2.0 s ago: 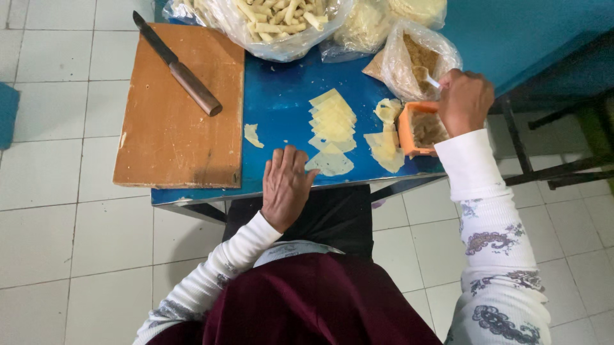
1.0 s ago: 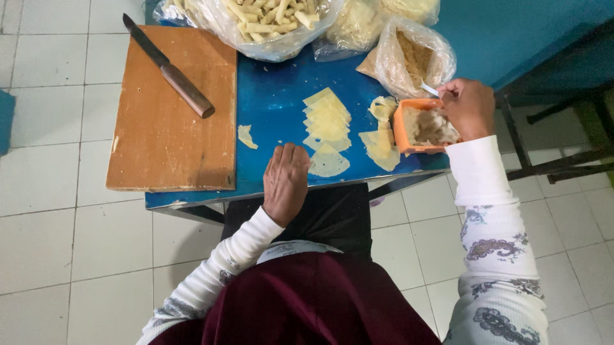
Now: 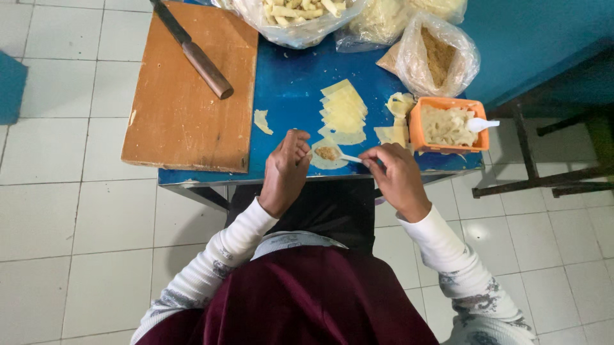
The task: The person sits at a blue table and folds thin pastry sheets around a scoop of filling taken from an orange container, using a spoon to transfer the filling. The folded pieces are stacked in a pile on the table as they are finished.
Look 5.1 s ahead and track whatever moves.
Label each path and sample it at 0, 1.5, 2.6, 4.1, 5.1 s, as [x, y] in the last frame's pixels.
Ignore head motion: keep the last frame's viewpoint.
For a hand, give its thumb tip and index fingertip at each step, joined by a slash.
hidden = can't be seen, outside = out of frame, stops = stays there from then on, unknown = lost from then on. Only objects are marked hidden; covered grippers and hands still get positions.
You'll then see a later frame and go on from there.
white plastic spoon: [347, 157] [441, 86] stops
left hand: [307, 154]/[306, 137] [321, 171]/[319, 145] [328, 175]/[335, 149] [319, 161]/[319, 160] [318, 160]/[320, 150]
right hand: [364, 160]/[363, 157] [377, 139]/[375, 134] [345, 161]/[345, 155] [330, 168]/[331, 159] [330, 161]/[330, 157]

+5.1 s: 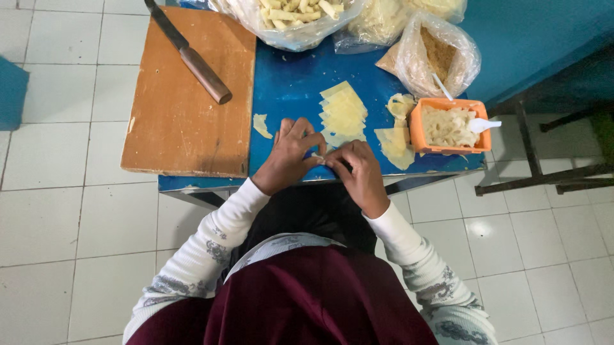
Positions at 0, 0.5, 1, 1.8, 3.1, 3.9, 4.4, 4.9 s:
white plastic spoon: [442, 86] [442, 86] [442, 86] [442, 86] [442, 86] [438, 83] [445, 80] [456, 81]
thin pastry sheet: [321, 159] [324, 158] [324, 152] [310, 147] [323, 146] hidden hidden hidden
left hand: [318, 162]/[320, 152] [322, 161]/[318, 155] [320, 151]/[320, 146] [301, 136]/[306, 118] [315, 149]/[310, 143] [329, 134]/[323, 128] [327, 135]/[322, 124] [327, 135]/[323, 119]
right hand: [330, 163]/[330, 159] [329, 164]/[331, 156] [342, 162]/[334, 151] [320, 151]/[319, 140] [332, 148]/[337, 141] [440, 84]/[448, 84] [456, 82]/[454, 81] [468, 85]/[464, 81]

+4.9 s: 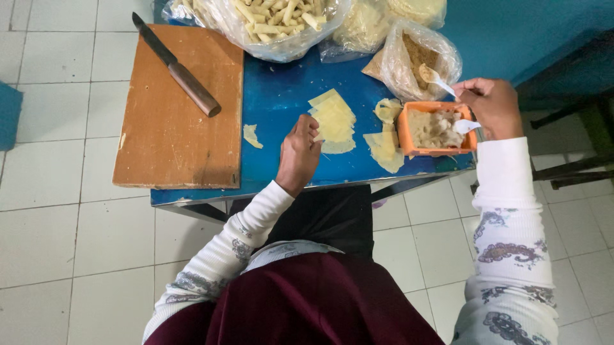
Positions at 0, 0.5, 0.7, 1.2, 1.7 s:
white plastic spoon: [441, 83] [358, 134] [356, 136] [356, 133] [357, 131]
right hand: [454, 87]/[451, 84] [374, 135]/[370, 134] [373, 133]/[372, 131] [371, 130]/[373, 130] [374, 130]/[376, 127]

